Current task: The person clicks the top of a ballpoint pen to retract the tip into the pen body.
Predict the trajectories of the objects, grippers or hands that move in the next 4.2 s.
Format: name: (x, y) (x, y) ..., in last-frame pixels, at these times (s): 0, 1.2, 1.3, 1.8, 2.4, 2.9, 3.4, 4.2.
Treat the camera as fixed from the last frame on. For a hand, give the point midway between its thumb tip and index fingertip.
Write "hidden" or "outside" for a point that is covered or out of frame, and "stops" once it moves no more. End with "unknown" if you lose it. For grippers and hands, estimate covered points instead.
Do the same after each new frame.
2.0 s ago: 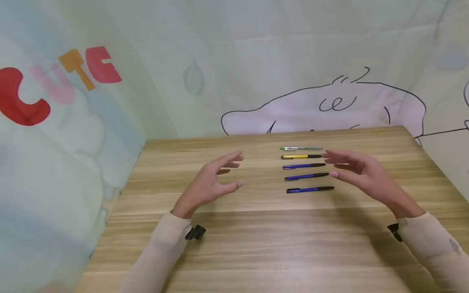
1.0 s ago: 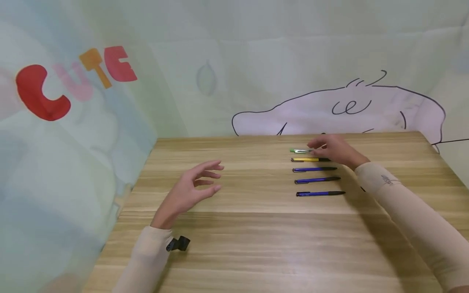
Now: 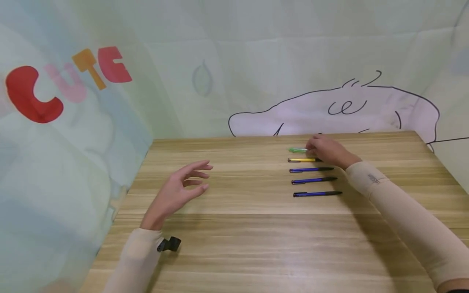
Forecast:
green ballpoint pen: (305, 151) (324, 171) (323, 174) (321, 184) (312, 189) (301, 187) (295, 181) (292, 177)
left hand: (202, 173) (240, 163) (242, 164) (250, 165) (265, 164) (276, 163) (281, 166) (284, 167)
right hand: (298, 152) (319, 173) (319, 177) (315, 186) (301, 188) (289, 184) (284, 177) (281, 173)

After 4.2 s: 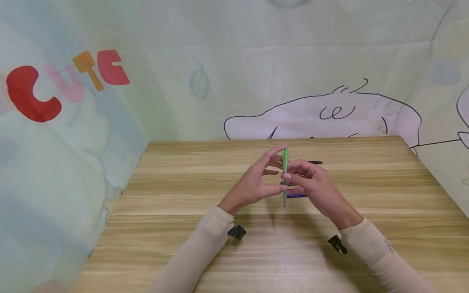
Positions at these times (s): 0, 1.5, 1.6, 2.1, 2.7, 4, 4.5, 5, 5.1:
green ballpoint pen: (285, 175) (286, 175) (286, 175) (295, 172) (298, 156) stops
yellow and black ballpoint pen: (314, 162) (314, 162) (314, 162) (314, 162) (314, 162) (302, 163) (305, 164) (309, 167) (310, 167)
left hand: (278, 167) (277, 167) (277, 168) (270, 170) (231, 176) (200, 179) (220, 171) (238, 163) (241, 163)
right hand: (275, 173) (276, 173) (275, 174) (283, 172) (289, 157) (292, 163) (296, 162) (300, 168) (301, 169)

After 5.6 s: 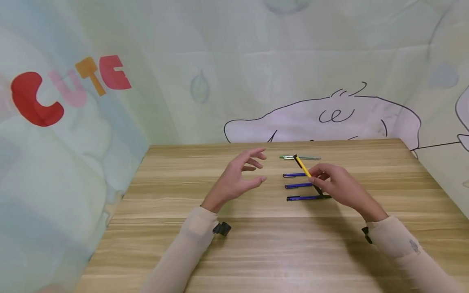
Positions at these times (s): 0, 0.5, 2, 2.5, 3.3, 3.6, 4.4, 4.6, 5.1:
yellow and black ballpoint pen: (308, 174) (301, 178) (287, 173) (287, 172) (293, 171) (304, 165) stops
left hand: (257, 163) (268, 166) (279, 166) (280, 165) (273, 162) (264, 164) (239, 168) (231, 170) (211, 171)
right hand: (298, 179) (290, 182) (275, 174) (276, 173) (283, 172) (294, 168) stops

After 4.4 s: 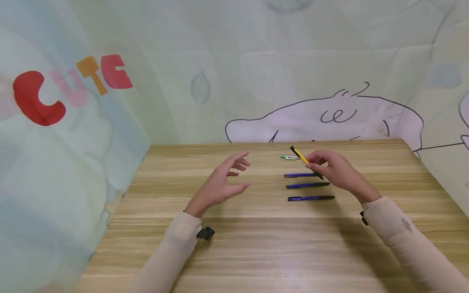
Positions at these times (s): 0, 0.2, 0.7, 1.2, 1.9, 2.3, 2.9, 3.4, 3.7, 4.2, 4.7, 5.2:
blue ballpoint pen: (306, 175) (306, 175) (306, 175) (306, 175) (306, 175) (306, 175) (312, 172) (318, 175) (320, 178) hidden hidden hidden
left hand: (240, 168) (233, 170) (213, 171) (199, 175) (198, 176) (209, 171) (229, 164) (247, 160) (254, 159) (267, 160) (281, 163) (285, 166)
right hand: (295, 165) (294, 165) (295, 165) (293, 167) (295, 167) (296, 174) (299, 173) (298, 174) (296, 177) (291, 181) (286, 180) (282, 177)

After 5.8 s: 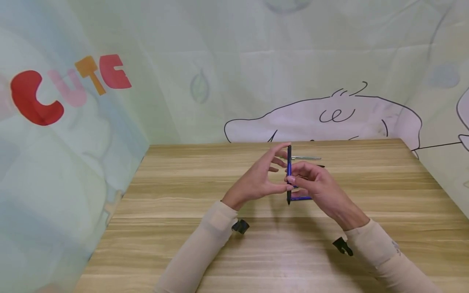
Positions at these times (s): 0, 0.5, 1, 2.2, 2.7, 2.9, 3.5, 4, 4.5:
blue ballpoint pen: (289, 173) (287, 173) (286, 174) (297, 176) (302, 172) (302, 174) (302, 176) (297, 176) (297, 176)
left hand: (281, 165) (281, 165) (280, 166) (263, 170) (244, 173) (236, 174) (211, 176) (194, 178) (200, 176)
right hand: (279, 176) (278, 175) (277, 177) (289, 178) (295, 174) (295, 174) (295, 175) (296, 176) (296, 185)

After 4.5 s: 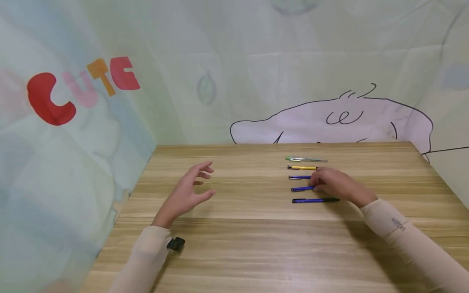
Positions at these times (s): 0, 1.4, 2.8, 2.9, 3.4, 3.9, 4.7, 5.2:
blue ballpoint pen: (312, 188) (313, 181) (295, 172) (295, 172) (293, 172) (295, 172) (293, 174) (297, 176)
left hand: (206, 176) (248, 167) (285, 163) (286, 163) (286, 162) (287, 163) (285, 165) (281, 166)
right hand: (302, 187) (301, 182) (284, 171) (284, 171) (283, 171) (284, 171) (283, 174) (286, 177)

